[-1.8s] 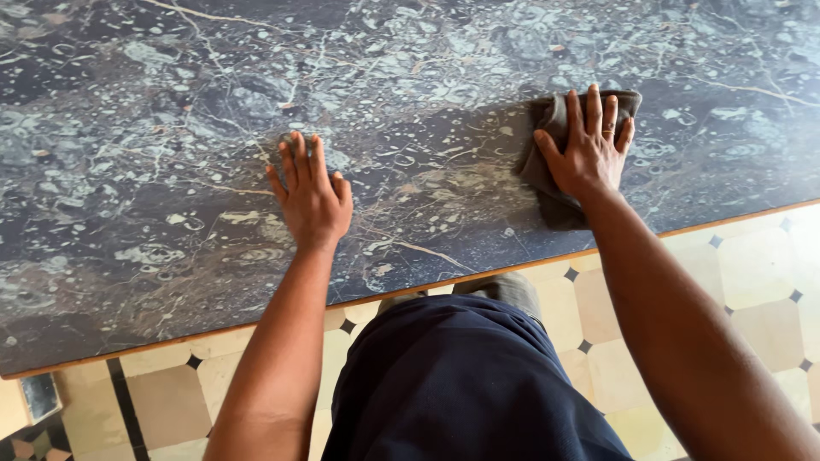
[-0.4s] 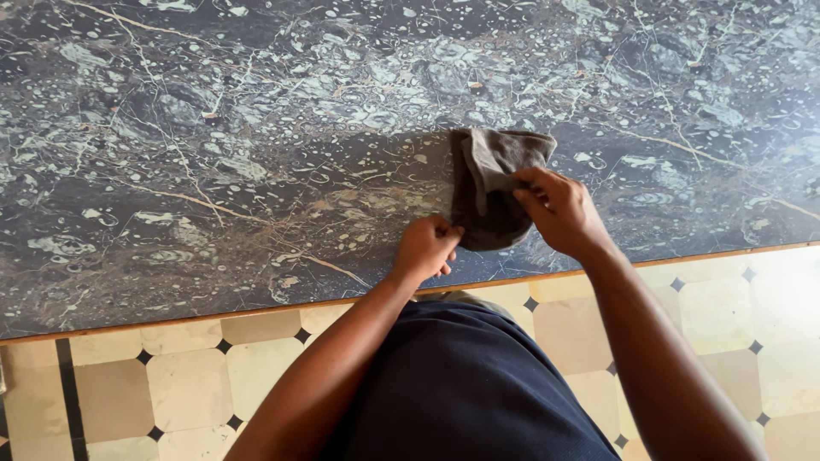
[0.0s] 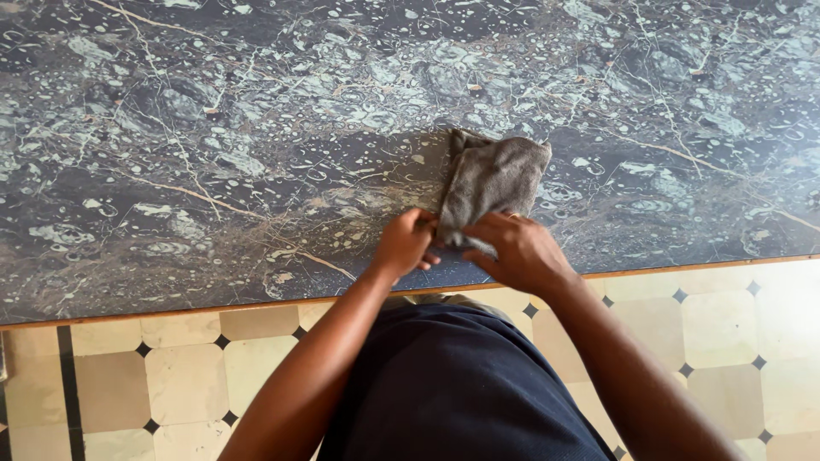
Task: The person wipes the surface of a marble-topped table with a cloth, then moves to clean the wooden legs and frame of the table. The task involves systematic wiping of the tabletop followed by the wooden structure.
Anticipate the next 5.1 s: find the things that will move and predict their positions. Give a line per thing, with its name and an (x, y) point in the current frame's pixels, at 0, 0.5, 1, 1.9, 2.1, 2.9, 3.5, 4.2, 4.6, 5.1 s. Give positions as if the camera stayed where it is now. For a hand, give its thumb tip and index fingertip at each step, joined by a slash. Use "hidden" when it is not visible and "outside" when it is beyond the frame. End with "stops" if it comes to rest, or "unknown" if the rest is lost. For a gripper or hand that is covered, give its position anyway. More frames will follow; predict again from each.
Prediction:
dark grey-brown cloth: (493, 190) (494, 182) (455, 163) (383, 209) (381, 211) (419, 145) (511, 167) (460, 162) (492, 112) (515, 152)
left hand: (432, 222)/(437, 222) (287, 187)/(269, 157) (273, 196)/(245, 160) (254, 187)/(230, 153) stops
right hand: (469, 254)/(467, 232) (439, 196)/(473, 145) (402, 178)/(429, 125) (344, 235)/(351, 180) (345, 236)/(350, 184) (389, 161)/(387, 111) (477, 182)/(483, 135) (426, 183)/(424, 134) (458, 126)/(462, 81) (475, 167)/(484, 120)

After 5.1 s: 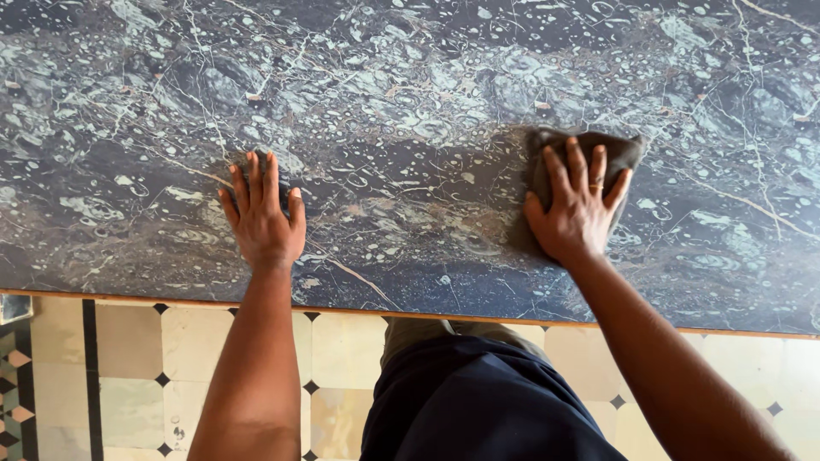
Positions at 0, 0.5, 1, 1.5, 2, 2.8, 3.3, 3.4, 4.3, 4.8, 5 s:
dark grey-brown cloth: (578, 190) (502, 145) (417, 211) (497, 153) (589, 179) (412, 233) (407, 240) (406, 221) (643, 136) (508, 150) (490, 157)
right hand: (530, 198)/(549, 149) (450, 155)/(467, 103) (385, 241)/(377, 192) (456, 157)/(471, 109) (539, 162)/(578, 124) (381, 270)/(364, 225) (382, 283)/(358, 241) (382, 261)/(359, 216) (595, 139)/(618, 91) (472, 170)/(476, 120) (456, 181)/(454, 128)

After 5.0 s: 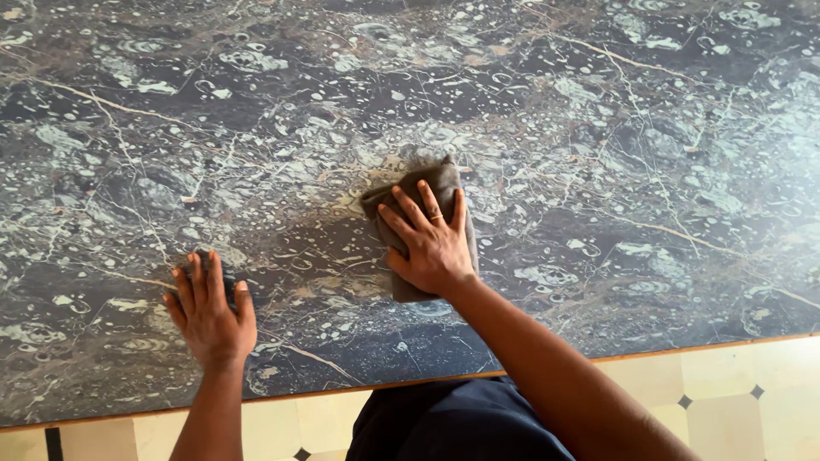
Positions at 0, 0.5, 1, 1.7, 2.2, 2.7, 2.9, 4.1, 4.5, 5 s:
dark grey-brown cloth: (423, 228) (582, 210) (487, 277) (584, 235) (577, 251) (534, 283) (600, 247) (586, 242) (647, 211) (560, 213)
left hand: (241, 284)/(211, 253) (244, 282)/(211, 255) (370, 269)/(344, 239) stops
right hand: (395, 255)/(384, 206) (546, 214)/(555, 170) (458, 305)/(449, 260) (549, 251)/(553, 207) (543, 265)/(546, 221) (502, 311)/(493, 265) (567, 265)/(570, 222) (559, 267)/(550, 222) (604, 221)/(615, 176) (521, 231)/(526, 185)

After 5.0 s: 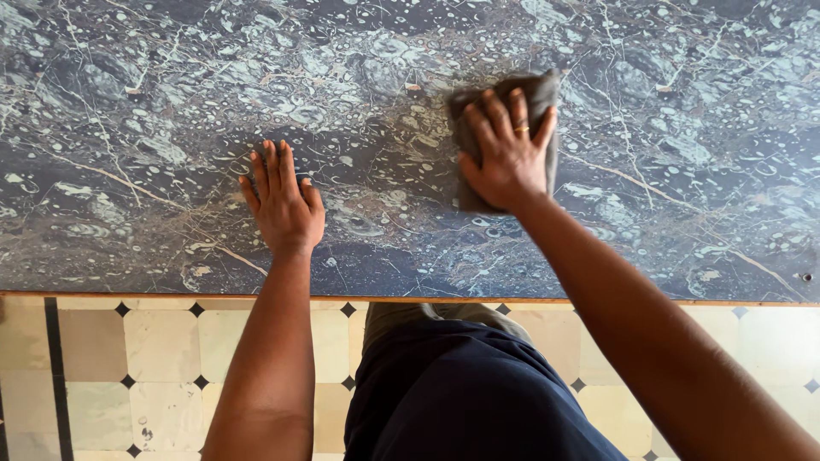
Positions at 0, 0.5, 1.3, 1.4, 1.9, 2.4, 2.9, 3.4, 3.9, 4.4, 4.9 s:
dark grey-brown cloth: (505, 141) (486, 256) (467, 183) (464, 167) (474, 94) (543, 177) (562, 244) (567, 204) (578, 151) (579, 102) (592, 120)
left hand: (301, 180)/(280, 143) (301, 180)/(281, 142) (299, 179)/(278, 143) (300, 179)/(280, 143) (303, 181)/(280, 144) (307, 179)/(285, 145) (370, 204)/(351, 164) (372, 177)/(364, 129) (380, 148)/(361, 107) stops
right hand: (463, 157)/(473, 107) (466, 309)/(433, 270) (440, 219)/(422, 175) (438, 202)/(421, 158) (439, 118)/(433, 69) (504, 193)/(511, 146) (521, 255)/(534, 210) (530, 219)/(539, 172) (538, 170)/(544, 120) (540, 124)/(542, 73) (552, 140)/(560, 90)

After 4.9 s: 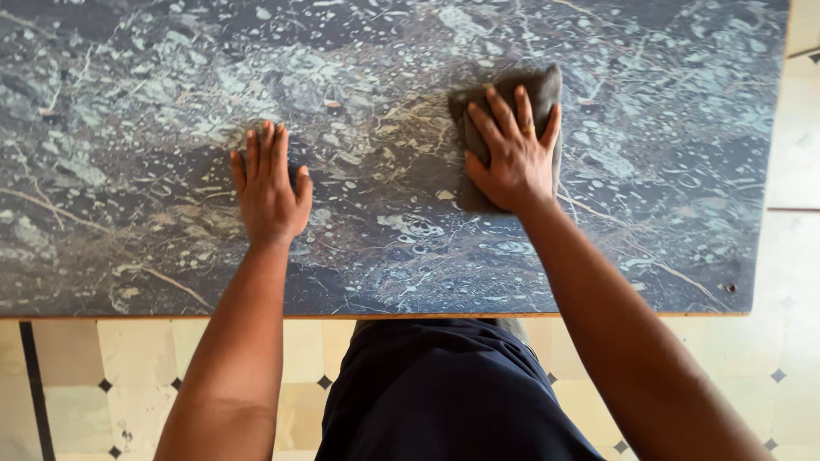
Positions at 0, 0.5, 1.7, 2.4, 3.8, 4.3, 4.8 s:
dark grey-brown cloth: (507, 138) (547, 242) (541, 170) (546, 120) (592, 244) (602, 179) (602, 104)
left hand: (299, 166)/(279, 125) (301, 168)/(279, 129) (334, 186)/(308, 150) (334, 187)/(308, 151) (441, 172)/(427, 129) (443, 161)/(424, 119) (421, 141)/(393, 108)
right hand: (470, 158)/(474, 107) (507, 254)/(519, 206) (502, 186)/(509, 136) (504, 130)/(516, 75) (531, 254)/(557, 206) (537, 196)/(561, 144) (541, 122)/(566, 65)

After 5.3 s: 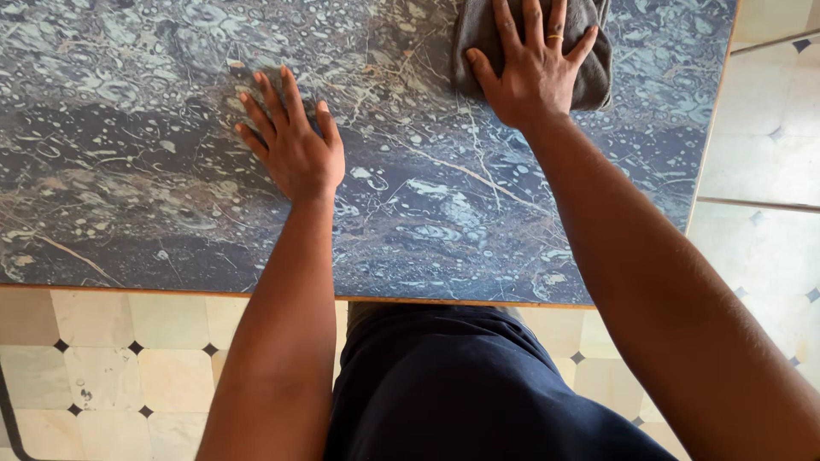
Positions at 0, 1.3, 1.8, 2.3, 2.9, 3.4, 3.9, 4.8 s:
dark grey-brown cloth: (533, 49) (565, 237) (564, 216) (561, 145) (564, 53) (561, 109) (565, 220) (587, 241)
left hand: (318, 104)/(281, 70) (330, 150)/(304, 108) stops
right hand: (473, 53)/outside (514, 244)/(539, 202) (507, 209)/(527, 158) (503, 139)/(521, 83) (506, 45)/outside (506, 100)/(527, 45) (513, 216)/(532, 168) (527, 237)/(548, 188)

